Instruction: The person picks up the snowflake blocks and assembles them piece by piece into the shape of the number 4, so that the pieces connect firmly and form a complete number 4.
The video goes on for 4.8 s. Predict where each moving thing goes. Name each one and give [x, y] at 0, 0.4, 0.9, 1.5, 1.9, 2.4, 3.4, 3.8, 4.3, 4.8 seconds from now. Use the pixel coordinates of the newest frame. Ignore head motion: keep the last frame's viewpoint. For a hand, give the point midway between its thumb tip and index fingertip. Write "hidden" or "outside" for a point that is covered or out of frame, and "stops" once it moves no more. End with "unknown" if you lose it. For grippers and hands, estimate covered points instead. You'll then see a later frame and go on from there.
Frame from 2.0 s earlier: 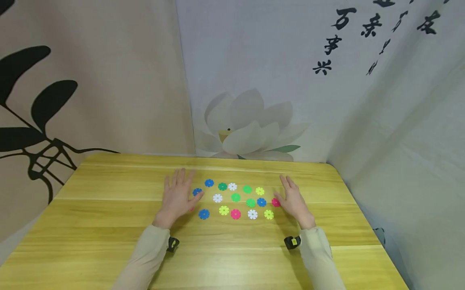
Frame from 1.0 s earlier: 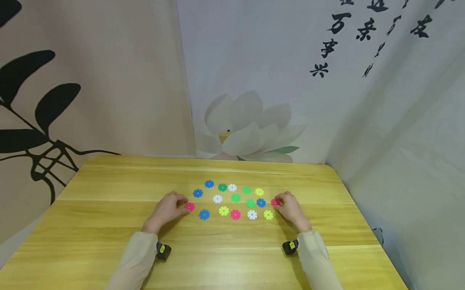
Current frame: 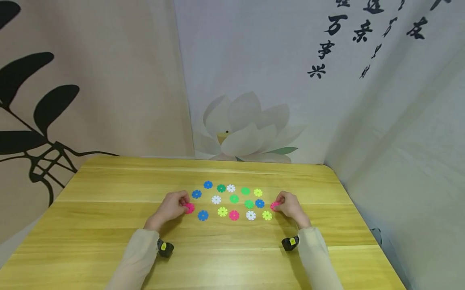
pink snowflake block: [190, 209] [194, 205] [206, 202] [216, 201] [220, 202] [220, 203] [222, 201] [223, 199] [222, 202] [223, 208]
pink snowflake block: [275, 206] [272, 205] [257, 207] [238, 204] [231, 205] [229, 207] [229, 205] [230, 203] [229, 205] [229, 210]
left hand: [183, 206] [189, 204] [201, 201] [212, 202] [217, 203] [217, 203] [218, 202] [219, 198] [218, 201] [219, 208]
right hand: [271, 205] [269, 205] [255, 206] [236, 203] [229, 203] [227, 205] [226, 204] [227, 202] [226, 207] [226, 209]

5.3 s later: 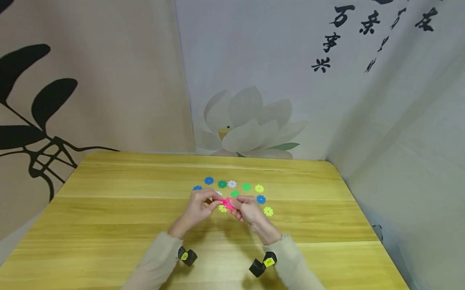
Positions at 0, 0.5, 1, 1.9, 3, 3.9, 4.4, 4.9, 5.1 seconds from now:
pink snowflake block: [224, 202] [218, 195] [209, 193] [206, 192] [210, 193] [213, 192] [211, 192] [211, 189] [210, 186]
pink snowflake block: [230, 204] [225, 197] [217, 194] [214, 193] [218, 194] [221, 194] [219, 193] [219, 192] [218, 188]
yellow snowflake block: [268, 211] [268, 211] [268, 211] [268, 211] [239, 197] [229, 194] [226, 193] [228, 191] [226, 186]
left hand: [219, 202] [213, 196] [206, 193] [203, 192] [207, 194] [209, 194] [209, 193] [209, 191] [207, 188]
right hand: [224, 203] [240, 195] [260, 202] [265, 212] [239, 196] [229, 194] [227, 193] stops

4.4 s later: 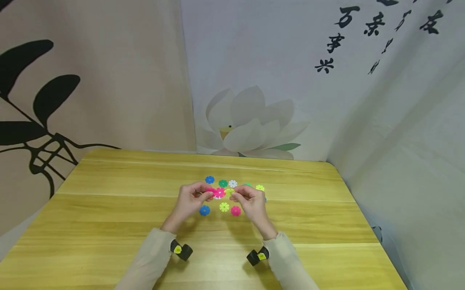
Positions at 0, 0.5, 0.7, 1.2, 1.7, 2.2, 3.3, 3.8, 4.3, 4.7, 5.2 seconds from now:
pink snowflake block: [212, 191] [212, 189] [211, 186] [207, 185] [205, 184] [205, 185] [206, 186] [208, 187] [209, 187] [209, 188] [206, 190]
pink snowflake block: [220, 193] [220, 191] [219, 187] [215, 187] [213, 187] [213, 187] [214, 188] [216, 189] [217, 189] [216, 190] [214, 192]
yellow snowflake block: [229, 193] [230, 190] [229, 187] [224, 185] [223, 185] [222, 186] [224, 186] [225, 187] [225, 188] [226, 188] [224, 192]
blue snowflake block: [263, 200] [263, 200] [263, 200] [263, 200] [261, 199] [262, 199] [253, 199] [243, 193] [236, 191] [234, 191] [232, 193]
left hand: [210, 192] [210, 191] [208, 188] [204, 186] [202, 186] [202, 187] [203, 188] [205, 188] [205, 188] [205, 188] [204, 192]
right hand: [228, 193] [227, 192] [228, 189] [249, 189] [258, 197] [258, 200] [252, 198] [241, 195] [235, 193] [233, 192] [230, 195]

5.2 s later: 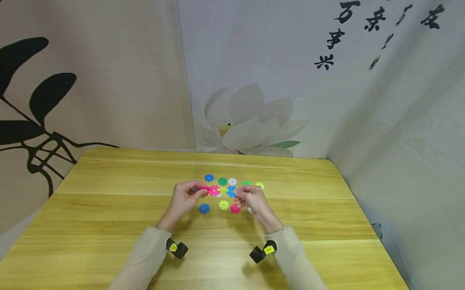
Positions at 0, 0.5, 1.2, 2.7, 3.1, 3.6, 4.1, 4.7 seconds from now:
pink snowflake block: [206, 188] [208, 188] [200, 182] [191, 177] [194, 178] [196, 175] [195, 175] [182, 178]
pink snowflake block: [214, 191] [216, 190] [209, 186] [199, 182] [201, 184] [203, 182] [203, 182] [193, 179]
yellow snowflake block: [223, 190] [224, 189] [218, 187] [208, 187] [211, 189] [213, 187] [212, 186] [203, 176]
blue snowflake block: [232, 192] [233, 190] [227, 188] [216, 193] [216, 196] [219, 195] [218, 193] [213, 179]
left hand: [203, 190] [205, 188] [209, 184] [204, 187] [204, 190] [206, 189] [206, 187] [200, 181]
right hand: [230, 193] [231, 192] [225, 190] [214, 197] [215, 200] [215, 199] [216, 197] [234, 191]

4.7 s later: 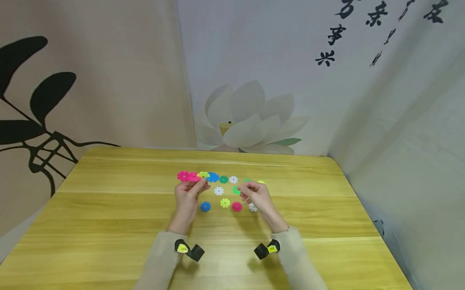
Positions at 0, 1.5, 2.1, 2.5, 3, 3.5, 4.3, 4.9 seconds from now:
pink snowflake block: [183, 176] [183, 175] [188, 174] [188, 173] [189, 176] [187, 178] [184, 169] [172, 168]
pink snowflake block: [193, 177] [194, 176] [198, 176] [198, 175] [199, 178] [196, 179] [194, 172] [182, 170]
yellow snowflake block: [203, 175] [204, 173] [207, 173] [207, 173] [208, 176] [206, 177] [204, 172] [192, 171]
blue snowflake block: [214, 177] [213, 175] [218, 176] [217, 176] [217, 179] [215, 179] [213, 175] [201, 174]
white snowflake block: [253, 208] [245, 192] [229, 178] [227, 178] [227, 179] [223, 178] [222, 175] [210, 174]
left hand: [201, 179] [201, 177] [205, 178] [205, 177] [206, 181] [204, 181] [216, 179] [205, 177]
right hand: [234, 189] [242, 191] [228, 176] [227, 177] [225, 180] [222, 179] [221, 175] [241, 182]

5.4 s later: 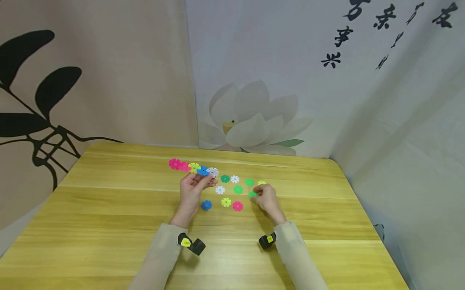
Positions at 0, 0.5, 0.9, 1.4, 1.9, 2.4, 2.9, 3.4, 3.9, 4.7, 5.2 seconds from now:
light green snowflake block: [253, 194] [253, 194] [247, 191] [233, 187] [228, 182] [227, 183] [226, 184] [223, 176] stops
right hand: [248, 195] [249, 195] [245, 189] [232, 185] [228, 181] [227, 183] [225, 183] [229, 184] [230, 204] [234, 209] [237, 198]

